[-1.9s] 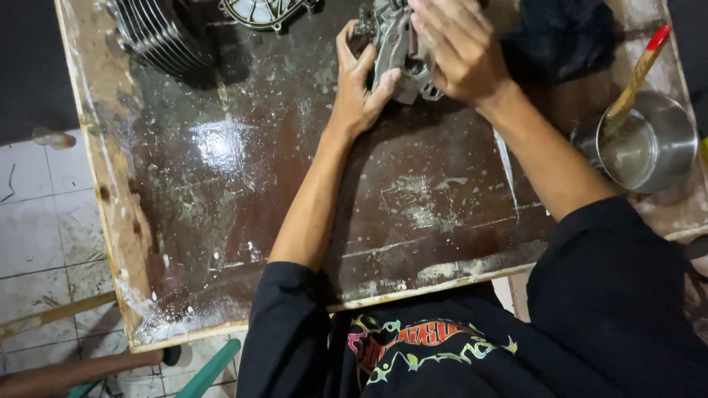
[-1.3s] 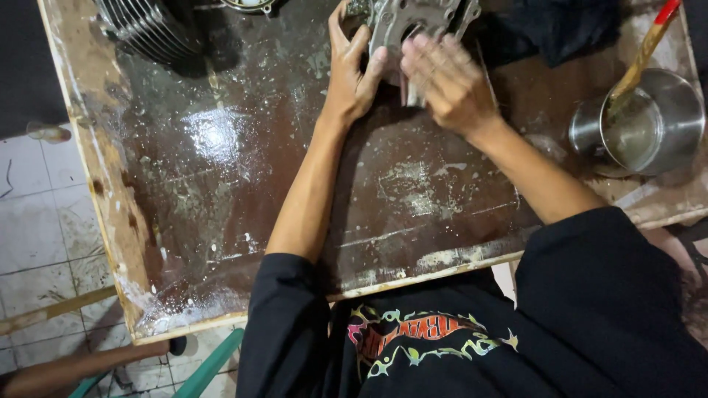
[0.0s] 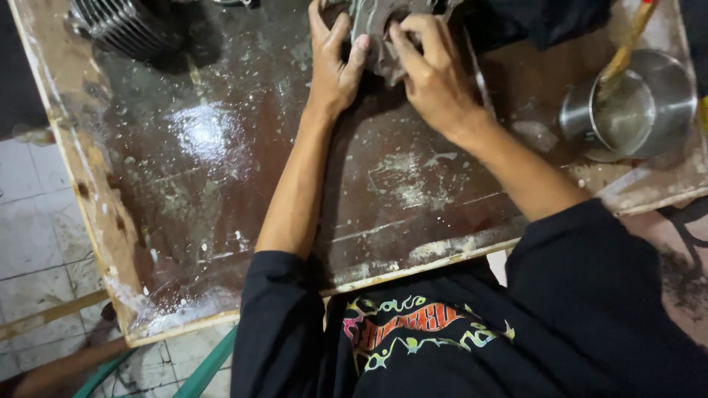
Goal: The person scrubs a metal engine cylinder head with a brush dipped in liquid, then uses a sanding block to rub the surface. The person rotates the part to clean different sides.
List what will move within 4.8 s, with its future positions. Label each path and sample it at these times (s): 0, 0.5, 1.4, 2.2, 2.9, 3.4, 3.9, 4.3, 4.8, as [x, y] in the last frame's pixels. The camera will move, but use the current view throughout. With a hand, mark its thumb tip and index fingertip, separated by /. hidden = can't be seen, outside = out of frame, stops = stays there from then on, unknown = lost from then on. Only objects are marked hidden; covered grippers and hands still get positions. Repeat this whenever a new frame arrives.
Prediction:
folded piece of sandpaper: [387, 53] [399, 55] [431, 57] [420, 56] [418, 69] [431, 55] [421, 55] [416, 64] [415, 61]
right hand: [407, 55]/[392, 25] [419, 39]/[411, 23] [419, 35]/[415, 17] [421, 46]/[417, 38] [419, 48]/[415, 39] [422, 39]/[426, 40] [420, 49]/[422, 45] [419, 45]/[422, 37] [417, 49]/[419, 44]

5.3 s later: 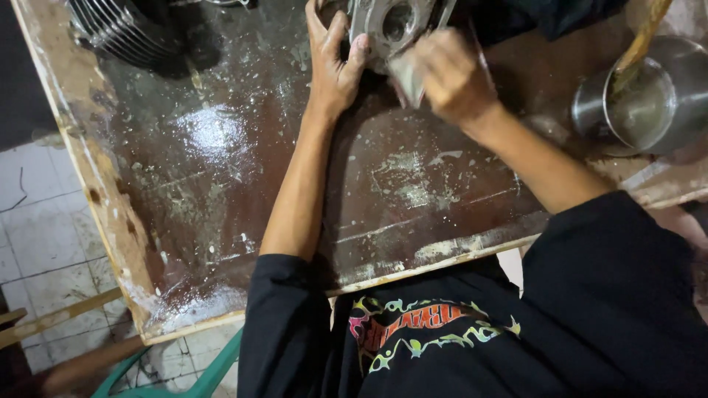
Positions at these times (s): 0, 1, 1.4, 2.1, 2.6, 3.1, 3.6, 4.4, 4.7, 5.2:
grey metal engine cylinder head: [396, 22] [392, 25] [392, 25] [395, 22] [389, 25] [390, 25] [396, 27] [389, 36] stops
folded piece of sandpaper: [407, 77] [414, 59] [392, 90] [380, 76] [389, 85] [380, 79] [384, 81] [385, 89] [390, 95] [374, 81]
left hand: [361, 38]/[347, 21] [363, 39]/[348, 23] [361, 40]/[346, 27] [363, 42]/[351, 28] [357, 41]/[348, 19] [359, 41]/[355, 15] [362, 41]/[358, 7] [358, 41]/[354, 6] [358, 40]/[349, 4] [352, 44]/[347, 4]
right hand: [415, 45]/[418, 43] [416, 41]/[417, 40] [402, 59]/[401, 55] [392, 56]/[387, 46] [394, 62]/[391, 50] [390, 61]/[387, 49] [393, 54]/[388, 45] [391, 62]/[392, 55] [404, 69]/[396, 63] [403, 73]/[383, 51]

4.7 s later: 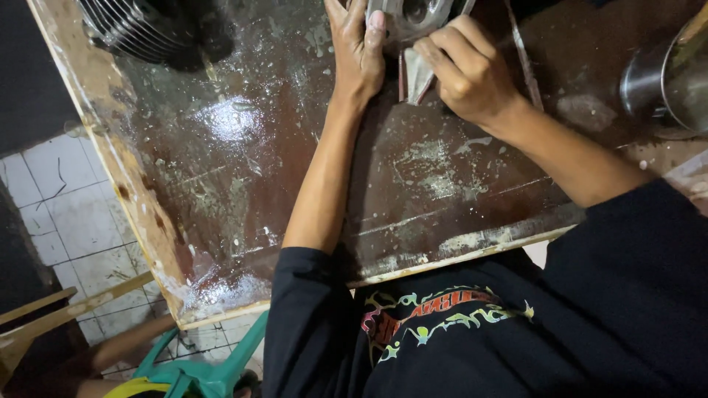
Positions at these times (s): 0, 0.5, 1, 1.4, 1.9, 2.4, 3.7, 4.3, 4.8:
grey metal engine cylinder head: [416, 10] [414, 8] [401, 7] outside [405, 16] [415, 3] [397, 0] outside outside
folded piece of sandpaper: [415, 75] [397, 61] [389, 39] [382, 20] outside hidden outside outside outside
left hand: [380, 17]/outside [374, 22]/outside [371, 21]/outside [362, 23]/outside [367, 16]/outside [368, 14]/[375, 4] [366, 17]/[370, 1] [366, 17]/[370, 9] [366, 14]/[370, 0]
right hand: [430, 46]/[421, 40] [429, 50]/[407, 28] [421, 9]/[423, 27] [412, 13]/[410, 12] outside unknown

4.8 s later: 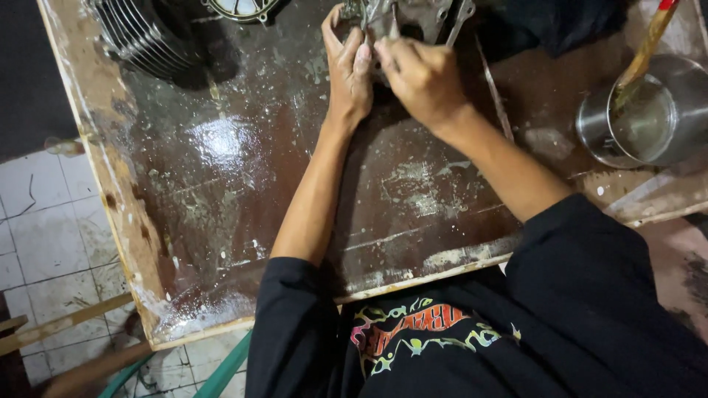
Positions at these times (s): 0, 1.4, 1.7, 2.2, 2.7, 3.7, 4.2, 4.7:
grey metal engine cylinder head: [412, 24] [399, 31] [401, 35] [410, 32] [414, 35] [408, 33] stops
folded piece of sandpaper: [394, 29] [421, 10] [414, 21] [392, 88] [453, 32] [453, 27] [442, 29] [447, 29]
right hand: [390, 33]/[394, 37] [407, 34]/[405, 12] [403, 44]/[401, 22] [403, 81]/[397, 68] [450, 46]/[447, 28] [442, 18]/[443, 48] [447, 14]/[442, 38] [453, 14]/[448, 48]

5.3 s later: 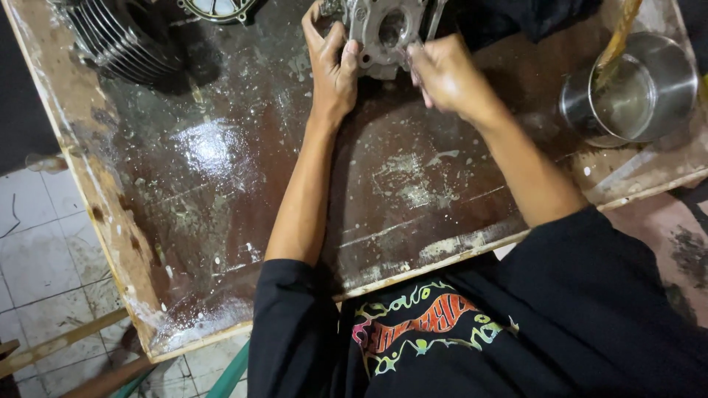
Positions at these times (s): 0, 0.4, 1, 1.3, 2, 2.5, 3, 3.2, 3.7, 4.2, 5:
grey metal engine cylinder head: [389, 27] [390, 27] [392, 27] [391, 28] [392, 27] [395, 30] [385, 35] [381, 34] [388, 28] [377, 32] [375, 32]
folded piece of sandpaper: [409, 57] [456, 18] [442, 23] [443, 23] [453, 24] [460, 25] [384, 26] [383, 23] [358, 28] [386, 21] [375, 19]
left hand: [352, 45]/[349, 42] [353, 45]/[349, 37] [356, 45]/[351, 39] [355, 43]/[348, 39] [355, 46]/[349, 42] [357, 45]/[349, 38] [358, 48]/[350, 42] [358, 49]/[350, 37] [338, 55]/[354, 23] [327, 55]/[347, 52] [332, 51]/[348, 49]
right hand: [415, 42]/[419, 76] [455, 2]/[459, 13] [444, 20]/[448, 46] [446, 20]/[451, 49] [449, 17]/[456, 32] [465, 29]/[471, 43] [387, 41]/[389, 31] [384, 61]/[382, 26] [369, 69]/[364, 26] [394, 52]/[381, 34] [376, 40]/outside

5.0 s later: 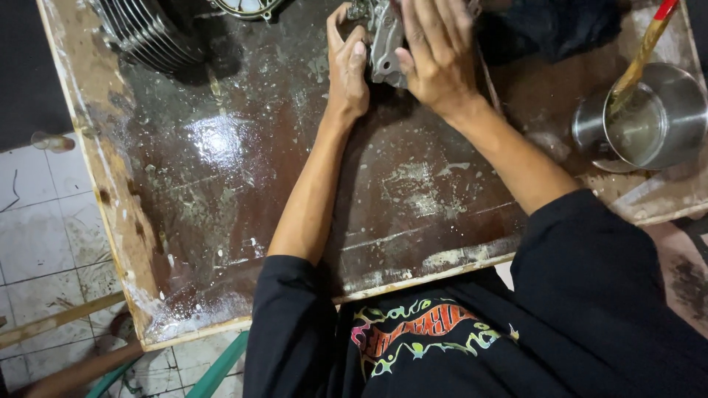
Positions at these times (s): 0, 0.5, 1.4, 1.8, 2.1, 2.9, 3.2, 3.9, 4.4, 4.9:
grey metal engine cylinder head: [398, 33] [408, 36] [408, 34] [415, 34] [406, 40] [410, 33] [410, 33] [401, 31] [421, 22] [407, 35]
folded piece of sandpaper: [400, 20] hidden hidden hidden hidden [372, 28] [376, 21] [401, 35] [413, 25] [423, 16]
left hand: [354, 48]/[369, 49] [352, 46]/[366, 52] [354, 45]/[366, 47] [354, 43]/[366, 50] [352, 45]/[367, 47] [369, 48]/[354, 16] [387, 56]/[340, 2] [377, 56]/outside stops

